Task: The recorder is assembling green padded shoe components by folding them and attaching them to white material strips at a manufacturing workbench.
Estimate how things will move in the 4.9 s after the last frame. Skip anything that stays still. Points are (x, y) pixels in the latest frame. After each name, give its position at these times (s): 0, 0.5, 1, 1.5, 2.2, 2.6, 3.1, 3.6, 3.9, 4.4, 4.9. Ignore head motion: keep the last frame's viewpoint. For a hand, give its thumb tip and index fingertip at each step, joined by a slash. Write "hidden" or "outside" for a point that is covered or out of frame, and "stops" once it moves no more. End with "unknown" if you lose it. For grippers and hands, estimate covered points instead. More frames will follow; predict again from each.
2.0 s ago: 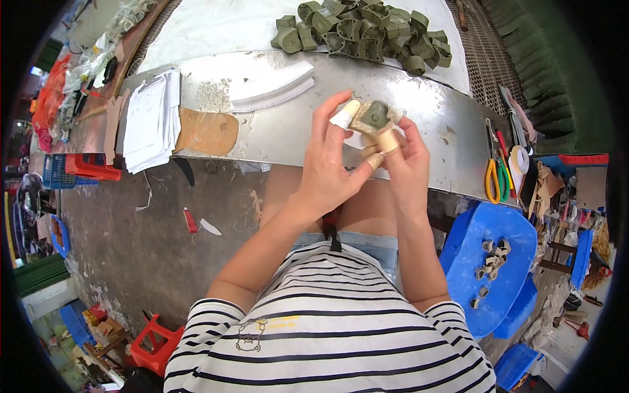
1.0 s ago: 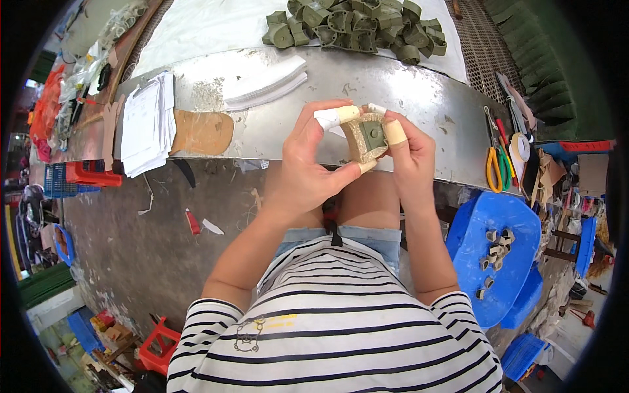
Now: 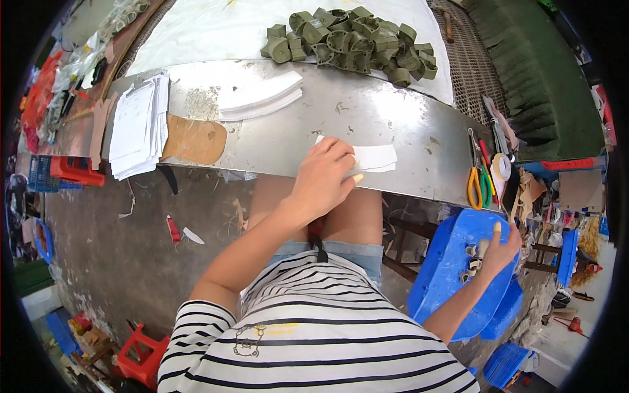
green plastic heel block: hidden hidden (406, 115) (416, 111) (416, 111) (416, 111) (416, 111) (439, 125) stops
green plastic heel block: hidden hidden hidden hidden (373, 93) (374, 111) (391, 115) (408, 119) stops
green plastic heel block: hidden hidden hidden hidden hidden (333, 97) (351, 87) (373, 113) stops
green plastic heel block: hidden hidden hidden hidden hidden (326, 63) (317, 81) (329, 93) (344, 81) (333, 93) (332, 93)
white-backed gold fabric strip: (360, 158) (360, 158) (360, 158) (360, 158) (360, 158) (360, 158) (360, 158) (360, 158) (360, 158) (360, 158) (339, 154)
left hand: (355, 178)/(350, 167) (333, 155)/(335, 142) (345, 73)/(345, 49) (357, 64)/(361, 44) (338, 71)/(337, 43) (313, 57)/(315, 57) (313, 69)/(303, 69) (340, 95)/(326, 75) (345, 83)/(340, 73) (308, 100)/(306, 89) (316, 179)/(322, 167)
right hand: (498, 222)/(510, 216) (373, 47)/(377, 20) (409, 116)/(410, 108) (387, 54)/(398, 43) (372, 105)/(381, 82) (371, 107)/(383, 87) (359, 103)/(362, 79) (454, 116)/(451, 121) (453, 117)/(459, 110) (343, 103)/(345, 80) (354, 169)/(356, 156)

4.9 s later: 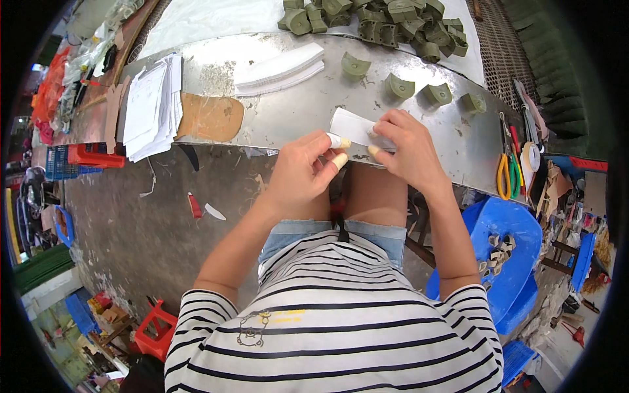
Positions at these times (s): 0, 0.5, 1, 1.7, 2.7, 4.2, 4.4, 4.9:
green plastic heel block: (472, 103) (472, 103) (472, 103) (472, 103) (477, 123) (416, 144) (416, 137) (427, 140)
white-backed gold fabric strip: (364, 131) (363, 132) (363, 131) (366, 123) (375, 122) (388, 128) (399, 128) (414, 114)
left hand: (339, 157)/(345, 144) (346, 181)/(352, 168) (343, 176)/(347, 162) (364, 177)/(366, 155) (360, 120)/(377, 110) (376, 137)/(386, 110) (390, 146)/(394, 116) (408, 152)/(416, 138)
right hand: (380, 147)/(382, 134) (378, 145)/(380, 137) (380, 146)/(380, 135) (390, 125)/(391, 119) (478, 121)/(489, 111) (419, 176)/(440, 154) (413, 166)/(441, 150) (412, 150)/(443, 140)

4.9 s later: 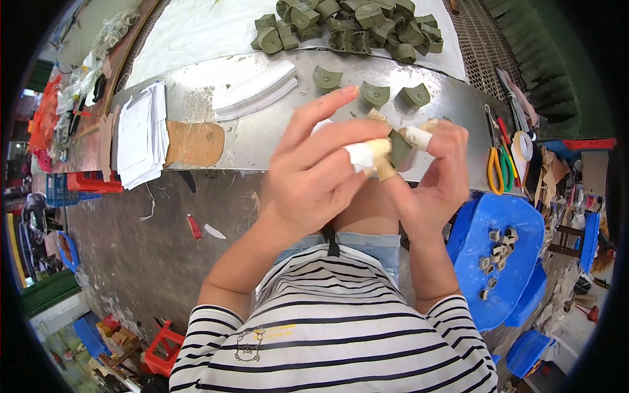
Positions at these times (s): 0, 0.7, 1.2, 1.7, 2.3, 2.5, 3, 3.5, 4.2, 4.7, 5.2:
green plastic heel block: (397, 147) (363, 146) (359, 134) (380, 125) (368, 142) (367, 144) (359, 141) (357, 138) (365, 140) (369, 147) (364, 152)
white-backed gold fabric strip: (381, 122) (365, 126) (354, 125) (372, 116) (370, 136) (371, 145) (363, 142) (359, 141) (362, 163) (344, 149) (341, 153)
left hand: (377, 163)/(382, 147) (340, 159)/(349, 124) (363, 157)/(335, 110) (359, 143)/(362, 104) (366, 171)/(360, 108) (366, 172)/(361, 112) (357, 174)/(351, 114) (330, 134)/(348, 112) (327, 158)/(344, 110) (339, 173)/(336, 118) (338, 176)/(332, 122)
right hand: (384, 158)/(414, 145) (409, 151)/(403, 117) (391, 167)/(390, 157) (390, 156)/(397, 133) (383, 167)/(394, 153) (384, 161)/(393, 149) (368, 158)/(374, 145) (370, 160)/(381, 136) (373, 156)/(376, 121) (364, 152)/(361, 118) (390, 137)/(366, 115)

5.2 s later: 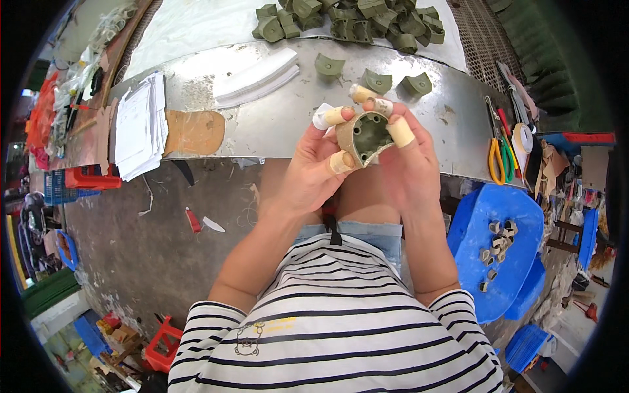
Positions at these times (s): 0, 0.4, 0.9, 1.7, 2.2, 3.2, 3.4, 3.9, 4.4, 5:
green plastic heel block: (368, 138) (364, 124) (370, 145) (358, 136) (356, 120) (368, 109) (364, 108) (376, 101) (371, 148) (369, 132)
white-backed gold fabric strip: (346, 138) (346, 123) (355, 148) (345, 135) (341, 121) (365, 118) (362, 124) (365, 108) (358, 147) (355, 137)
left hand: (343, 160)/(337, 107) (352, 151)/(344, 95) (336, 134)/(370, 124) (332, 119)/(364, 129) (326, 113)/(358, 113) (360, 128)/(356, 92) (356, 120)/(356, 86) (369, 134)/(349, 87) (350, 172)/(366, 117) (351, 157)/(349, 108)
right hand: (395, 122)/(371, 100) (364, 138)/(375, 92) (361, 186)/(367, 106) (379, 131)/(362, 107) (366, 126)/(359, 96) (371, 123)/(377, 91) (384, 118)/(378, 91) (389, 112)/(389, 92) (386, 118)/(365, 121) (396, 115)/(371, 106)

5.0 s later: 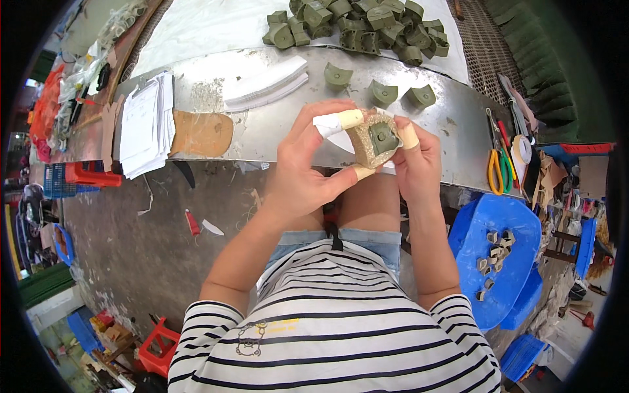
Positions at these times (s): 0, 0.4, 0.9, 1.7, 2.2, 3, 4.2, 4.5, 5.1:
green plastic heel block: (375, 140) (375, 137) (454, 176) hidden hidden hidden hidden hidden hidden
green plastic heel block: (421, 96) (421, 96) (421, 96) (421, 96) (421, 96) (414, 99) (389, 160) (401, 152) (401, 136)
white-backed gold fabric strip: (362, 145) (365, 144) (451, 174) hidden hidden hidden hidden hidden hidden
white-backed gold fabric strip: (341, 141) (341, 141) (341, 141) (341, 139) (338, 138) (350, 119) (335, 127) (354, 119) (371, 110)
left hand: (357, 165)/(357, 117) (371, 161)/(356, 118) (387, 183)/(383, 153) (327, 163)/(330, 152) (333, 167)/(339, 155) (338, 118)/(356, 116) (348, 135)/(379, 122) (336, 127)/(358, 108) (370, 144)/(371, 115)
right hand: (401, 125)/(377, 116) (391, 129)/(374, 111) (456, 185)/(469, 168) (365, 152)/(365, 143) (363, 145)/(363, 137) (416, 111)/(421, 99) (388, 174)/(416, 156) (396, 168)/(424, 150) (395, 158)/(424, 144)

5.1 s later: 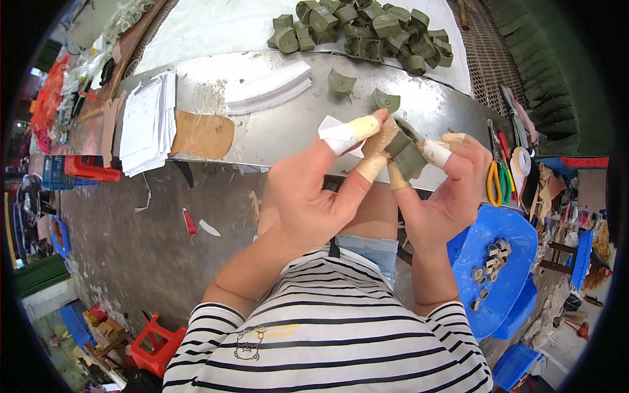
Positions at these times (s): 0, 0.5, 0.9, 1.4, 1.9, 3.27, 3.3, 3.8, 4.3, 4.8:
green plastic heel block: (403, 147) (412, 149) (391, 147) (370, 134) (377, 128) (379, 144) (380, 144) (373, 153) (365, 141) (375, 149)
white-backed gold fabric strip: (381, 137) (398, 118) (377, 135) (360, 132) (362, 126) (390, 138) (390, 138) (381, 154) (365, 151) (368, 171)
left hand: (372, 155)/(375, 125) (392, 160)/(402, 147) (373, 160)/(380, 123) (367, 160)/(352, 107) (378, 146)/(358, 94) (368, 172)/(373, 109) (367, 172)/(373, 110) (363, 178)/(369, 118) (341, 129)/(367, 119) (346, 153)/(369, 116)
right hand: (396, 169)/(426, 156) (397, 159)/(431, 146) (391, 172)/(444, 126) (411, 160)/(409, 149) (415, 170)/(421, 149) (402, 166)/(409, 150) (401, 166)/(408, 150) (388, 157)/(392, 146) (381, 161)/(399, 137) (378, 165)/(388, 129)

